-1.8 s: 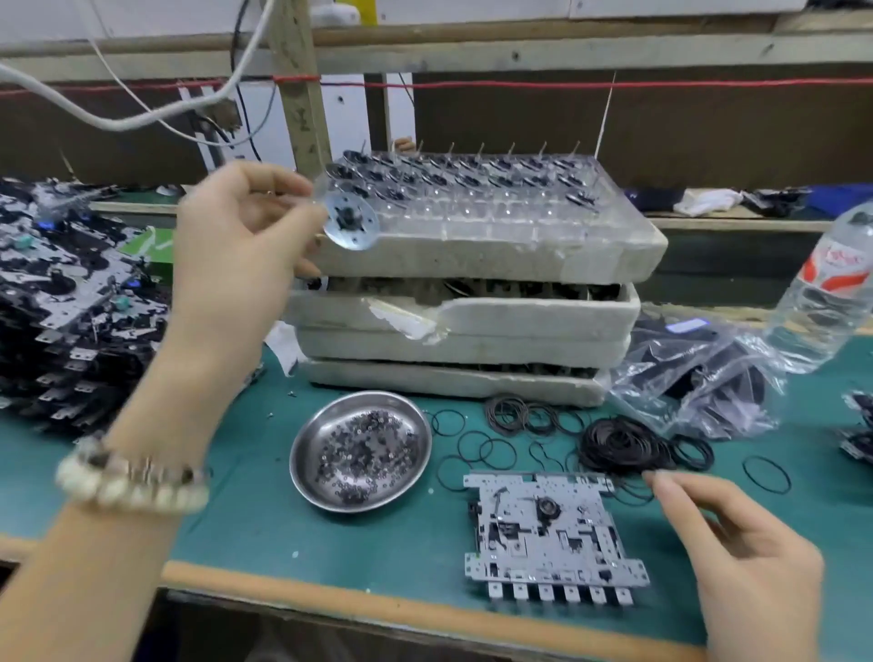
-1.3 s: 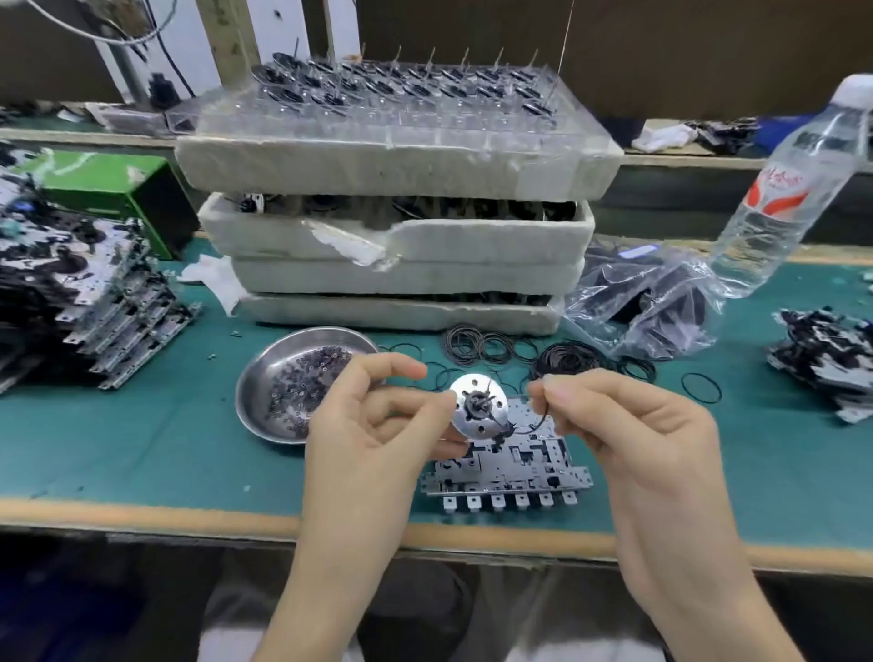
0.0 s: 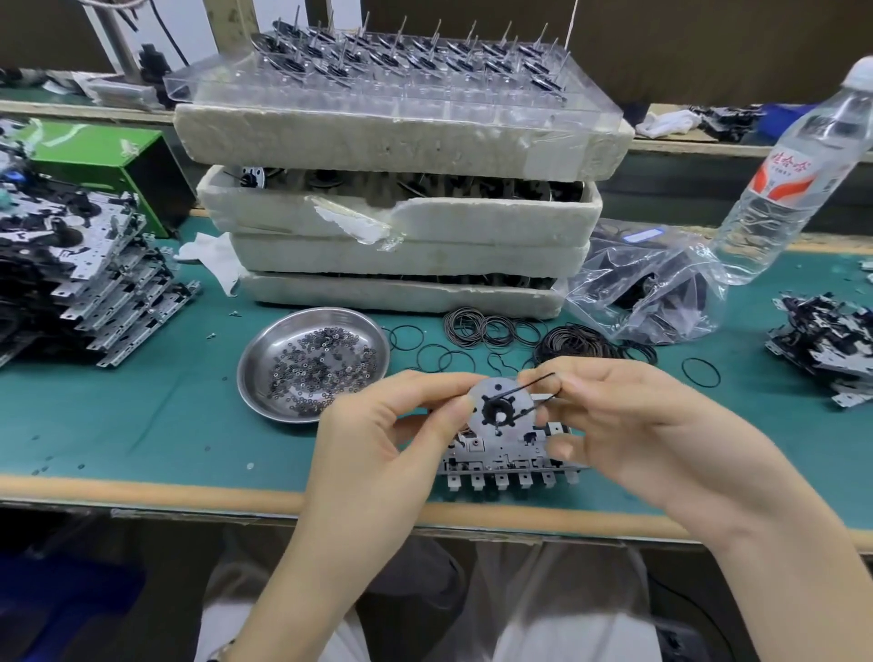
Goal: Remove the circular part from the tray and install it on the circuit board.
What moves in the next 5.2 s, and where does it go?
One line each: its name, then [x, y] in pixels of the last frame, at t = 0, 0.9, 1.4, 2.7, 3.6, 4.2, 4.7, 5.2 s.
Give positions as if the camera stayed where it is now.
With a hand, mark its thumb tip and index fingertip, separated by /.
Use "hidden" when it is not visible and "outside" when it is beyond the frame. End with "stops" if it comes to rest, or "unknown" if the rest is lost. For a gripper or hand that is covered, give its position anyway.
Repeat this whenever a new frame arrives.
round metal flywheel: [499, 411] [480, 412] [476, 427] [475, 440] [468, 438] hidden hidden hidden
cassette mechanism board: [509, 450] [509, 450] [509, 450] [509, 450] [509, 450] [474, 361] [486, 413] [486, 413]
thin black rubber belt: [527, 394] [516, 400] [520, 419] [496, 402] hidden hidden hidden hidden
left hand: [479, 394]/[499, 379] [441, 375]/[457, 380] [461, 424]/[461, 382] [476, 434]/[463, 438] [452, 406]/[470, 414] [210, 347]/[301, 313] [202, 335]/[279, 309] [206, 330]/[287, 306]
right hand: [557, 394]/[519, 397] [490, 416]/[536, 406] [486, 446]/[534, 423] [529, 389]/[505, 395] [565, 432]/[590, 481] [458, 414]/[457, 417] [347, 368]/[347, 361] [330, 362]/[327, 355]

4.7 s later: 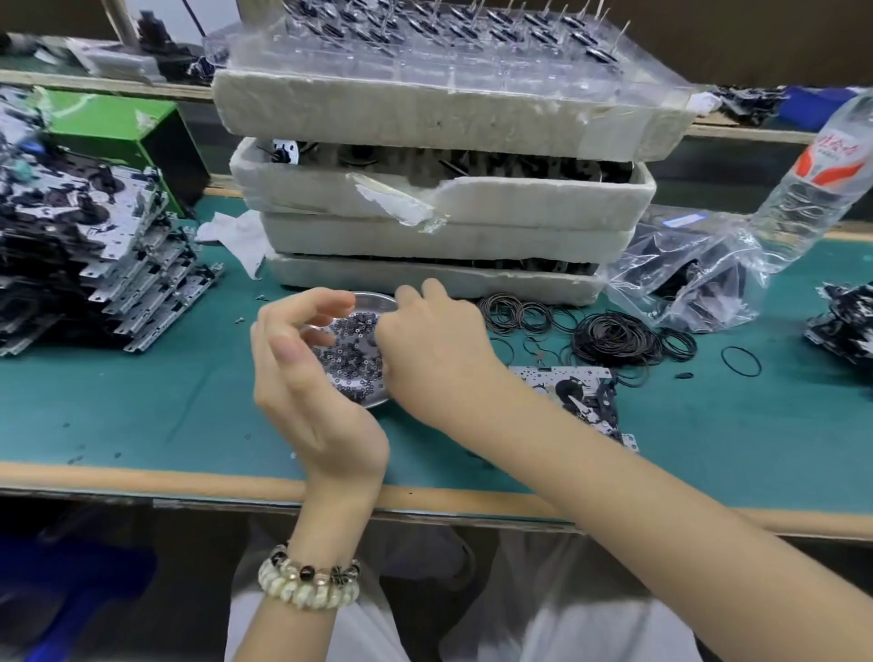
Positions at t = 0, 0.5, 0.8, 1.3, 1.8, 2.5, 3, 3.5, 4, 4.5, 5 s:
cassette mechanism board: [573, 403] [573, 403] [573, 403] [573, 403] [555, 416] [557, 416] [558, 416] [560, 417] [544, 421] stops
left hand: [265, 320]/[337, 293] [271, 314]/[346, 290] [283, 313]/[356, 291] [496, 376]/[480, 323] [551, 469]/[539, 337] [550, 469]/[537, 347] [549, 466]/[539, 351] [558, 472]/[539, 352] [556, 477]/[537, 351] [558, 477]/[536, 353] [564, 495]/[543, 356]
right hand: [387, 354]/[388, 348] [370, 349]/[365, 342] [389, 321]/[383, 330] [464, 308]/[472, 321] [567, 392]/[575, 402] [586, 409]/[595, 416] [576, 414]/[588, 416] [585, 408]/[588, 411] [580, 388]/[618, 397] [582, 397]/[615, 393] [586, 393]/[615, 397]

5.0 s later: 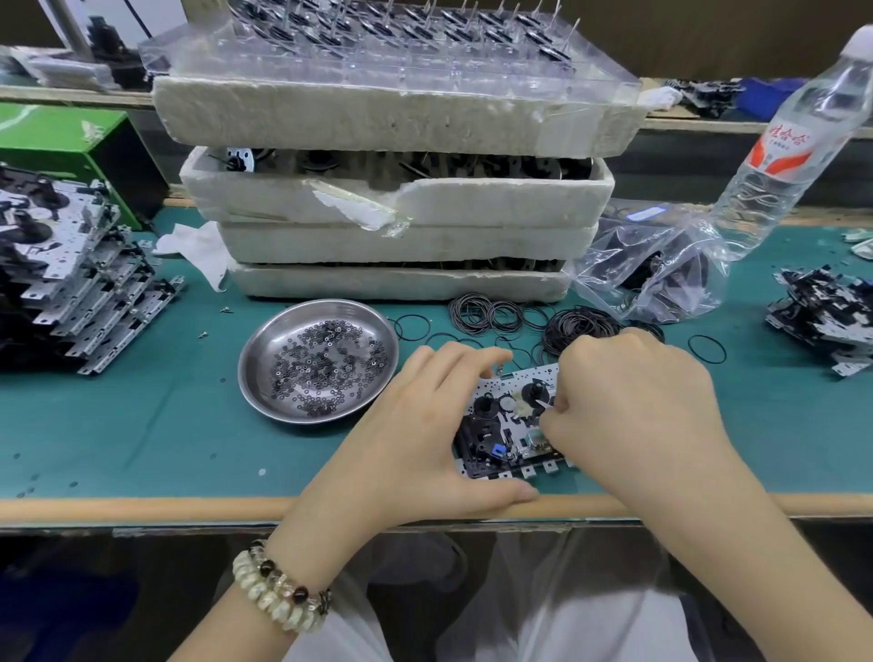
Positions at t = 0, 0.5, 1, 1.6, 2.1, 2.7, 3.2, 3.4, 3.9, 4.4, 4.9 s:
cassette mechanism board: [511, 424] [522, 417] [525, 419] [525, 422] [707, 321] [832, 381] outside outside hidden hidden hidden
thin black rubber belt: [707, 348] [707, 348] [707, 348] [707, 348] [707, 348] [707, 348] [707, 348] [708, 347] [600, 354] [432, 410] [447, 421]
left hand: [538, 494]/[512, 355] [529, 461]/[495, 334] [528, 467]/[501, 339] [515, 434]/[505, 326] [512, 423]/[500, 328] [520, 428]/[508, 340] [520, 421]/[508, 338] [519, 420]/[506, 338] [452, 380]/[440, 345] [128, 293]/[130, 282] [110, 299]/[94, 286]
right hand: [555, 390]/[582, 393] [545, 480]/[565, 410] [575, 439]/[572, 406] [522, 485]/[506, 328] [660, 376]/[726, 265] [792, 390]/[848, 374] [739, 371]/[743, 355] [736, 355]/[741, 366] [613, 346]/[607, 354] [446, 389]/[445, 400] [460, 400]/[460, 411]

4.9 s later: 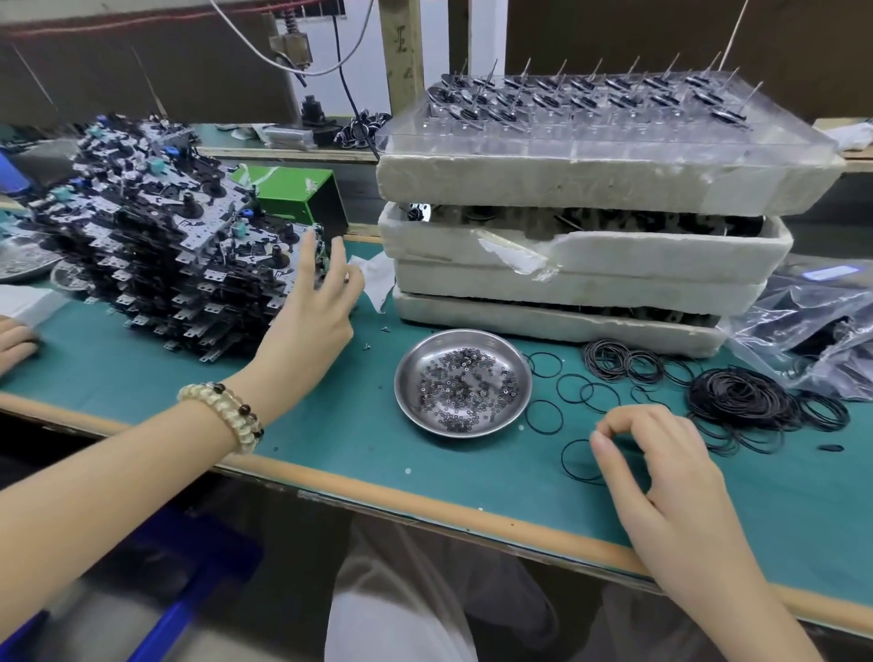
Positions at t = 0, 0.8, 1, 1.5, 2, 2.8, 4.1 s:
cassette mechanism board: hidden [171, 205] [171, 205] [171, 205] [189, 219] [292, 196] [648, 497]
thin black rubber belt: [584, 460] [586, 457] [584, 458] [584, 458] [584, 458] [667, 420] [776, 441]
left hand: [311, 312]/[301, 301] [310, 305]/[303, 330] [305, 314]/[299, 339] [348, 294]/[338, 272] [236, 184]/[196, 197] [260, 97]/[254, 176] [681, 382]/[644, 373]
right hand: [596, 442]/[595, 453] [597, 440]/[595, 451] [597, 442]/[592, 451] [599, 443]/[592, 449] [596, 442]/[592, 451] [702, 410]/[685, 410] [812, 432]/[804, 433]

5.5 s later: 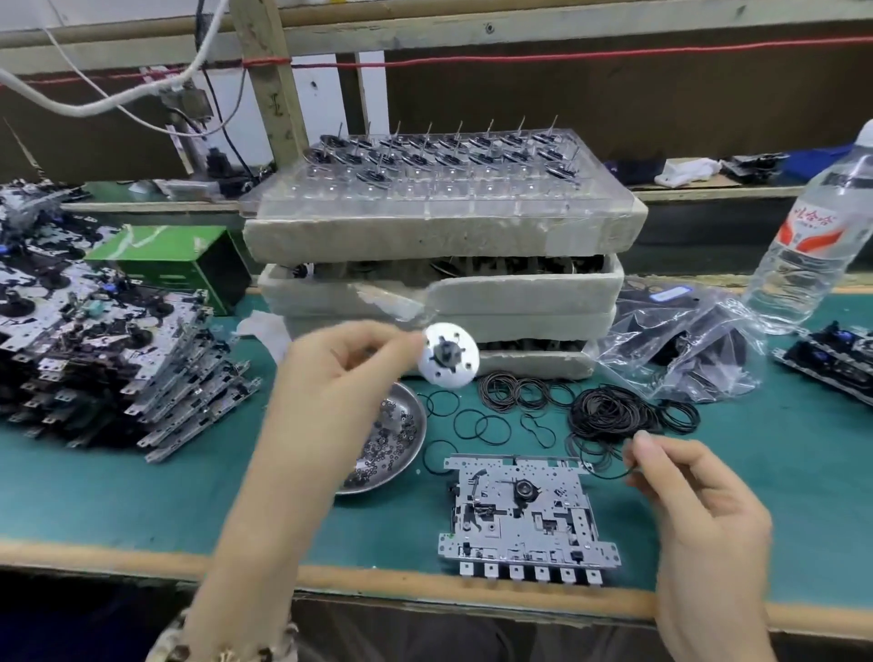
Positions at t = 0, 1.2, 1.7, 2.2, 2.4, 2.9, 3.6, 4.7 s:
round metal flywheel: [447, 355] [527, 497] [537, 472] [495, 491] [495, 489] [493, 500] [493, 524] [492, 525]
thin black rubber belt: [608, 459] [568, 492] [560, 472] [530, 480] [530, 479] [533, 490] [533, 522] [529, 504]
left hand: [430, 334]/[438, 349] [490, 468]/[494, 481] [509, 442]/[500, 448] [461, 463]/[455, 466] [461, 462]/[455, 465] [478, 495]/[461, 478] [500, 517]/[466, 525] [502, 534]/[468, 535]
right hand: [642, 444]/[631, 448] [573, 479]/[556, 493] [550, 479]/[598, 482] [504, 497]/[551, 494] [503, 490]/[551, 490] [507, 509]/[558, 500] [540, 502]/[562, 493] [527, 488]/[548, 467]

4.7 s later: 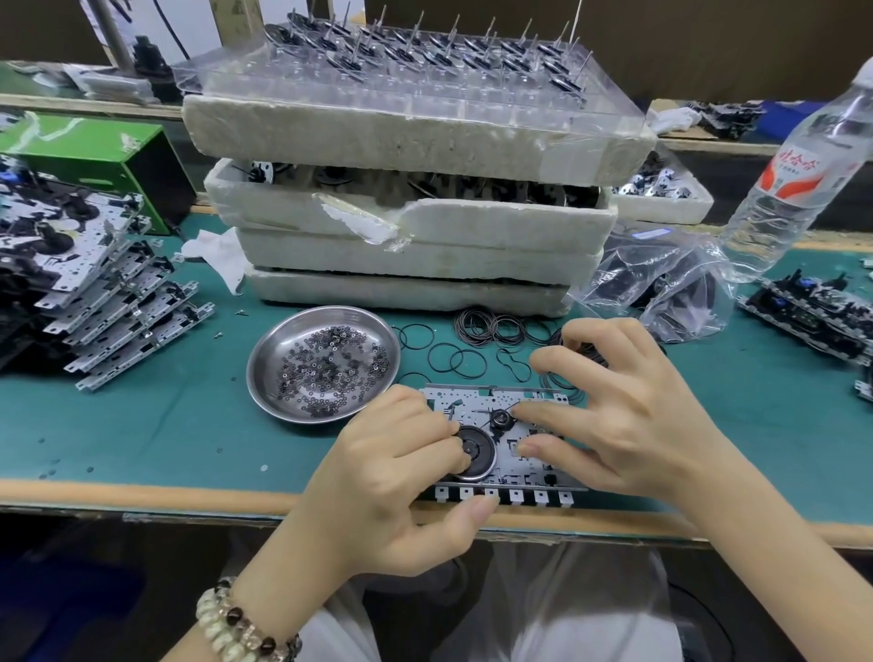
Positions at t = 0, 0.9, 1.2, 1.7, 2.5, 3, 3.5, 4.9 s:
round metal flywheel: [471, 452] [470, 452] [471, 454] [550, 432] hidden hidden hidden hidden
cassette mechanism board: [501, 444] [501, 444] [509, 449] [581, 398] [502, 432] [502, 432] [502, 432] [507, 447]
left hand: [485, 457]/[445, 462] [469, 437]/[442, 434] [496, 477]/[475, 445] [293, 358]/[358, 338] [256, 359]/[291, 339] [259, 358]/[292, 341] [257, 358]/[297, 340] [514, 501]/[497, 380]
right hand: [509, 415]/[527, 397] [599, 423]/[619, 453] [581, 469]/[585, 500] [606, 342]/[627, 383] [353, 347]/[376, 338] [348, 358]/[348, 358] [346, 344]/[354, 331] [519, 439]/[534, 448]

